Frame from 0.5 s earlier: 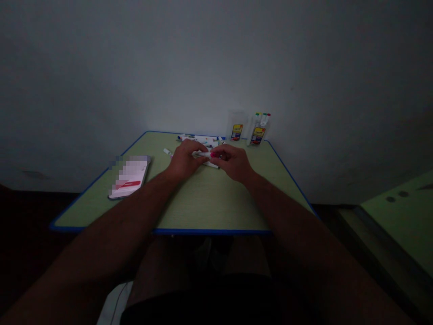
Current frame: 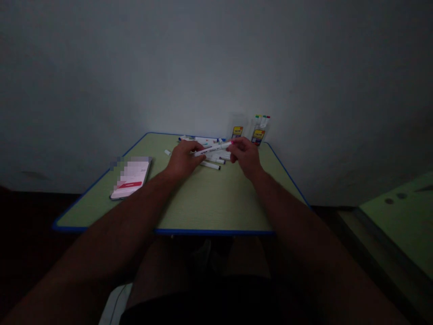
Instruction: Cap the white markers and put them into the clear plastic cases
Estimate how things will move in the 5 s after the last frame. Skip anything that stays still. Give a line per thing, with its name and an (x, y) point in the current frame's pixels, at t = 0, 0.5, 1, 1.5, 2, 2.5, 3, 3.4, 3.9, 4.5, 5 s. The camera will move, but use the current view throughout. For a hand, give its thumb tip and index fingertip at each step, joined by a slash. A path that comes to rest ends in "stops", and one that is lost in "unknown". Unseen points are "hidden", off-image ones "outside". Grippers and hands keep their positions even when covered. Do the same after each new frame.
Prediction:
white marker with pink ends: (214, 148) (221, 146) (221, 146) (230, 140) (251, 127) (282, 105) (269, 119) (261, 128) stops
left hand: (202, 156)/(203, 151) (201, 155)/(204, 149) (202, 154)/(206, 149) (202, 157)/(207, 151) (203, 163)/(205, 157) stops
right hand: (227, 145)/(230, 144) (239, 142)/(240, 142) (238, 139)/(241, 142) (249, 132)/(252, 133) (269, 115)/(273, 116) (303, 91)/(308, 89) unknown

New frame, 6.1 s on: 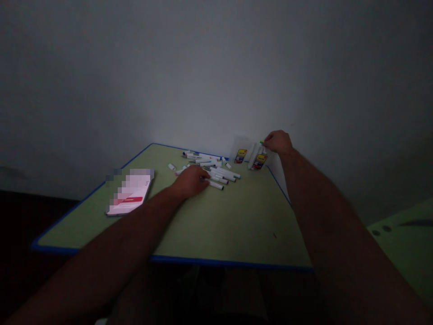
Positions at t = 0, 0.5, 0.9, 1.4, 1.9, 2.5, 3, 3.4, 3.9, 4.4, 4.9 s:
white marker with dark ends: (213, 184) (213, 184) (213, 184) (213, 184) (213, 184) (213, 184) (214, 185) (216, 185) (224, 182) (238, 177) (252, 172)
left hand: (207, 181)/(208, 178) (206, 181)/(208, 177) (204, 180)/(206, 174) (185, 164)/(189, 161) (181, 165)/(186, 162) (178, 164)/(183, 159) (180, 166)/(185, 161) (183, 168)/(187, 164) (184, 169)/(188, 165) (191, 168)/(192, 165) (221, 168)/(221, 166)
right hand: (264, 145)/(265, 142) (266, 144)/(268, 140) (259, 146)/(257, 146) (236, 174)/(232, 173) (225, 183)/(219, 180) (220, 189)/(218, 188) (221, 190)/(218, 186) (222, 190)/(218, 185) (226, 185)/(222, 180) (237, 180)/(232, 176) (245, 175)/(242, 176)

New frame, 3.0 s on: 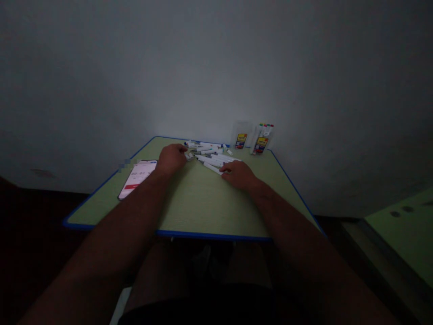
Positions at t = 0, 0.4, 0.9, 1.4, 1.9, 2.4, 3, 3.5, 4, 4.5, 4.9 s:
white marker with dark ends: (212, 168) (214, 169) (221, 165) (236, 159) (249, 154) (254, 149) (247, 150) (231, 162) (226, 166) (227, 168) (227, 169)
small white marker cap: (229, 152) (229, 152) (229, 152) (229, 152) (229, 152) (223, 149) (216, 146) (201, 155) (202, 159) stops
left hand: (182, 155)/(186, 150) (184, 156)/(189, 153) (186, 157)/(190, 153) (191, 156)/(194, 154) (222, 154)/(222, 152) (230, 153)/(229, 151) (218, 150)/(216, 145) (203, 158)/(201, 156) stops
right hand: (223, 175)/(219, 172) (224, 175)/(220, 171) (227, 170)/(223, 166) (238, 164)/(233, 162) (246, 159)/(242, 160) (247, 156)/(244, 155) (243, 157)/(238, 153) (229, 165)/(224, 160) (225, 167)/(226, 163) stops

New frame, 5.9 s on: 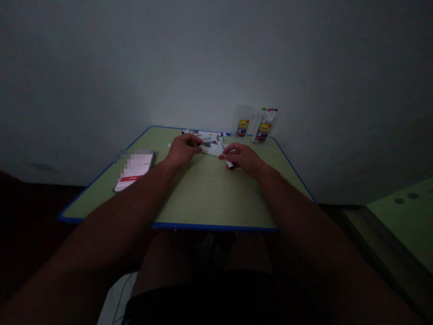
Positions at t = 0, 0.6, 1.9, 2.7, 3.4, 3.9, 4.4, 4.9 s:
white marker with dark ends: (225, 155) (224, 155) (221, 148) (220, 148) (221, 151) (218, 154) (215, 153) (215, 150)
left hand: (202, 150)/(202, 144) (200, 150)/(200, 142) (195, 147)/(193, 141) (203, 151)/(201, 144) (211, 152)/(208, 143) (203, 150)/(206, 146) stops
right hand: (221, 158)/(225, 154) (220, 159)/(226, 154) (226, 153)/(227, 152) (226, 154)/(228, 153) (229, 156)/(228, 153) (224, 152)/(225, 152) (223, 149)/(222, 151) (228, 155)/(228, 149)

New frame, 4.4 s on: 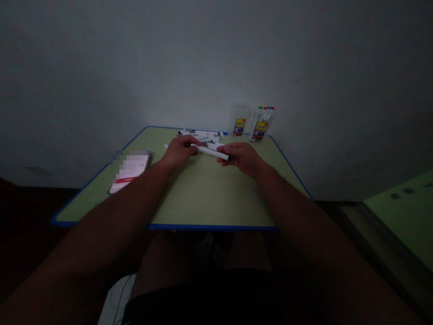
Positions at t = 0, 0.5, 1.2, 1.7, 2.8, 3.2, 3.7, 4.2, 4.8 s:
white marker with dark ends: (212, 153) (212, 149) (212, 148) (214, 148) (206, 145) (200, 139) (206, 145) (209, 149) (208, 151)
left hand: (198, 149)/(200, 145) (200, 149)/(200, 145) (201, 150)/(200, 145) (203, 149)/(199, 147) (208, 148)/(205, 141) (206, 142)/(202, 138) (208, 150)/(209, 143) (209, 155)/(212, 148) (210, 156)/(212, 150)
right hand: (220, 149)/(218, 150) (225, 154)/(225, 149) (227, 151)/(228, 147) (227, 149)/(230, 146) (222, 155)/(222, 153) (223, 152)/(223, 152) (220, 149)/(222, 148) (217, 153)/(218, 146) (213, 159)/(215, 151)

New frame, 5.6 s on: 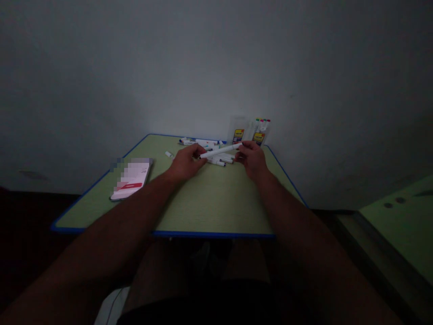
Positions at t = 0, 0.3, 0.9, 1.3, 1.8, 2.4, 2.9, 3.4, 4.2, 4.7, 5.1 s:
white marker with dark ends: (221, 151) (225, 158) (232, 153) (238, 148) (275, 116) (271, 121) (264, 130) (261, 133) hidden hidden hidden
left hand: (205, 160)/(205, 155) (206, 160)/(207, 154) (206, 169)/(209, 162) (207, 171)/(209, 165) stops
right hand: (238, 146)/(241, 144) (240, 152)/(240, 150) (247, 148)/(247, 147) (255, 143)/(254, 143) (297, 103)/(299, 102) (284, 102)/(286, 100) (270, 122)/(271, 121) (266, 123)/(269, 121) unknown

